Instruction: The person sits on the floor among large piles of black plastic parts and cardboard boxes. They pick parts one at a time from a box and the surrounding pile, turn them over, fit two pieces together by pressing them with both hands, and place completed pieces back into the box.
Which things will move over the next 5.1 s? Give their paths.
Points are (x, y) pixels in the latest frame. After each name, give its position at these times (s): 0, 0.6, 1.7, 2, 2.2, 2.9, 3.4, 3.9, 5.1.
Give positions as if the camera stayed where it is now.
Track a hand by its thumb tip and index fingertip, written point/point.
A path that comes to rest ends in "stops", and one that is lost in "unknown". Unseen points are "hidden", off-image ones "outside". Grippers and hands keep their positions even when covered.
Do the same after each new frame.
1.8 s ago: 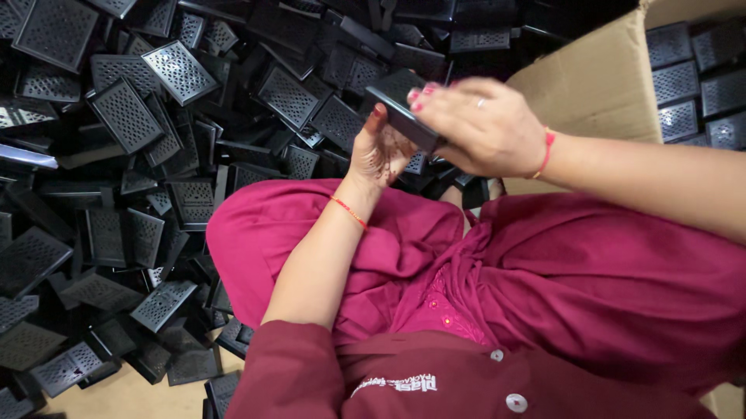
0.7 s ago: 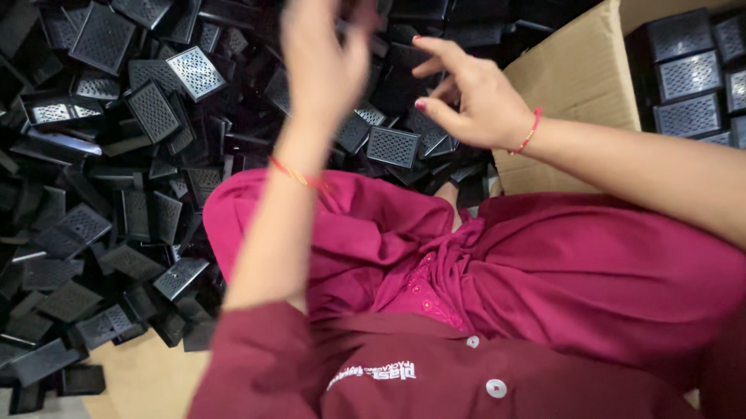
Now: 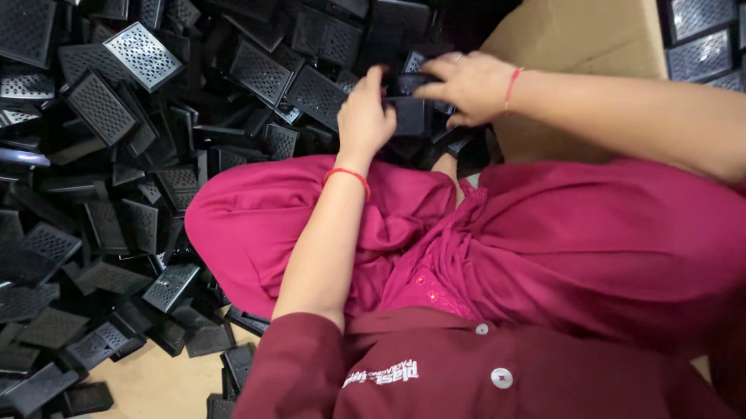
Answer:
black perforated plastic case half: (407, 116) (398, 113) (393, 79) (394, 44) (422, 67) (405, 56) (404, 53) (410, 61) (389, 52)
black perforated plastic case half: (415, 81) (419, 79) (406, 62) (401, 30) (426, 37) (411, 43) (412, 42) (417, 52) (395, 44)
left hand: (392, 108)/(386, 72) (408, 153)/(416, 103) (353, 54)/(384, 36) (395, 70)/(393, 31) (396, 58)/(401, 37) (400, 60)/(389, 27) (405, 59)/(394, 27) (404, 61)/(398, 32) (370, 44)/(377, 30)
right hand: (449, 124)/(413, 90) (450, 95)/(445, 79) (409, 97)/(386, 29) (401, 67)/outside (407, 52)/outside (413, 65)/(401, 6) (415, 60)/(396, 8) (416, 81)/(398, 9) (409, 76)/(391, 22)

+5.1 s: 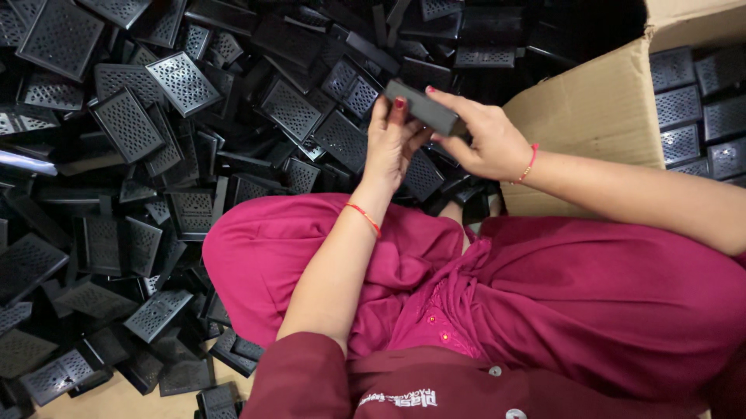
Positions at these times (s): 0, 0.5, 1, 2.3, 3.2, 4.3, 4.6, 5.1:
black perforated plastic case half: hidden hidden hidden (367, 103) (410, 106) (409, 104) (413, 108) (415, 112)
left hand: (399, 103)/(404, 91) (378, 107)/(389, 103) (285, 76)/(280, 77) (356, 112)/(374, 72) (415, 123)/(402, 70) (410, 117)/(394, 68) stops
right hand: (438, 137)/(429, 91) (434, 137)/(437, 92) (467, 61)/(458, 36) (449, 106)/(434, 83) (425, 117)/(419, 67) (419, 120)/(413, 66) (421, 129)/(413, 75) (427, 135)/(417, 83)

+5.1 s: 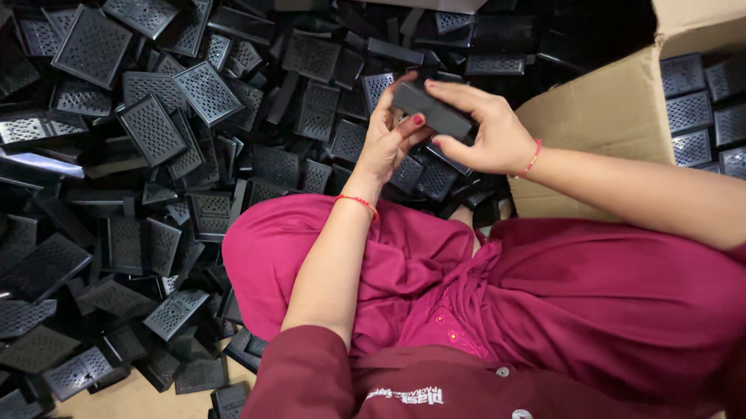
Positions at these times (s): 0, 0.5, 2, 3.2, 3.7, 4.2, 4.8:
black perforated plastic case half: hidden hidden (360, 109) (378, 121) (347, 120) stops
left hand: (423, 118)/(412, 74) (419, 114)/(424, 100) (378, 105)/(356, 87) (375, 90)/(379, 90) (336, 93)/(337, 87) (332, 92)/(335, 84) (331, 90)/(333, 79)
right hand: (441, 140)/(433, 89) (455, 142)/(440, 109) unknown

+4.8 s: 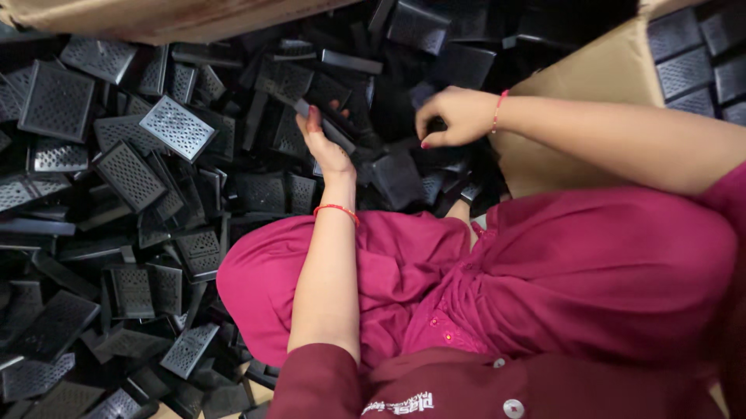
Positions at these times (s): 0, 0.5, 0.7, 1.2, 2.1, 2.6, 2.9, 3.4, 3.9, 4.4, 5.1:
black perforated plastic case half: (328, 126) (334, 136) (339, 140) (411, 152) (531, 96) (442, 68) (383, 83) (500, 75) (382, 15) (338, 63) (290, 85)
black perforated plastic case half: hidden hidden hidden hidden hidden hidden hidden hidden (245, 100) (296, 107) (244, 130)
left hand: (307, 102)/(308, 88) (312, 100)/(315, 91) (321, 106)/(299, 108) (404, 135)/(379, 97) (53, 92)/outside (191, 124)/(163, 124) (275, 97)/(250, 67) unknown
right hand: (426, 149)/(424, 140) (544, 43)/(578, 9) (557, 62)/(579, 19) (443, 206)/(393, 150) (534, 103)/(502, 38) (442, 59)/outside (390, 58)/outside (518, 12)/outside outside (331, 30)/(303, 18) (297, 101)/(254, 55)

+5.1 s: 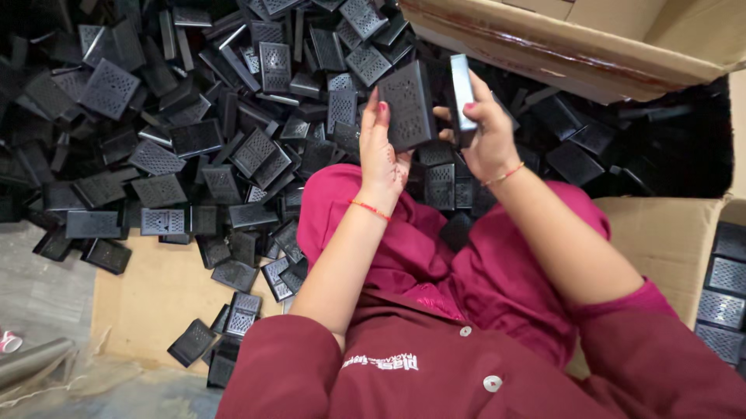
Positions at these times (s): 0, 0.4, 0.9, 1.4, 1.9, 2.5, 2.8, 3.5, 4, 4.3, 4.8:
black perforated plastic case half: (462, 100) (510, 86) (543, 69) (493, 78) (464, 103) (448, 121) (446, 124) (448, 129) (451, 141) (430, 163) (425, 153)
black perforated plastic case half: (408, 107) (359, 100) hidden hidden hidden hidden hidden hidden hidden hidden hidden
black perforated plastic case half: hidden hidden (438, 134) (425, 113) (453, 105) (437, 126) (436, 128) (439, 133) (442, 146) (425, 170) (421, 160)
left hand: (388, 107)/(384, 87) (376, 103)/(355, 81) (444, 145)/(429, 130) (414, 128)/(408, 92) (447, 118)/(446, 80) (450, 153)/(422, 80) (448, 153)/(417, 81) (449, 153)/(422, 86) (448, 157)/(418, 94) (401, 104)/(402, 121) (373, 98)/(387, 124)
right hand: (462, 111)/(453, 71) (532, 79)/(510, 58) (586, 59)/(542, 55) (508, 74)/(494, 61) (459, 132)/(476, 86) (464, 147)/(461, 107) (463, 149)/(454, 111) (462, 151)/(454, 108) (448, 173)/(444, 112) (434, 194)/(421, 144) (433, 177)/(420, 143)

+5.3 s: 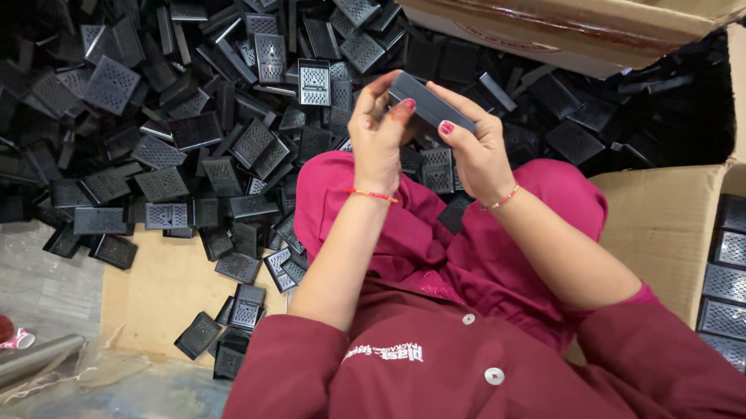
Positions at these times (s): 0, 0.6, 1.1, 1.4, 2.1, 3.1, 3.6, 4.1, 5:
black perforated plastic case half: hidden hidden hidden hidden hidden (455, 134) (455, 134) (444, 133) (413, 115)
left hand: (409, 102)/(398, 74) (410, 107)/(397, 73) (440, 123)/(402, 68) (442, 122)/(406, 69) (419, 118)/(396, 97) (363, 120)/(363, 116) (419, 135)/(415, 127) (430, 133)/(433, 121) (393, 129)/(392, 117)
right hand: (443, 129)/(432, 90) (440, 127)/(434, 94) (457, 127)/(436, 91) (465, 125)/(439, 92) (445, 130)/(451, 95) unknown

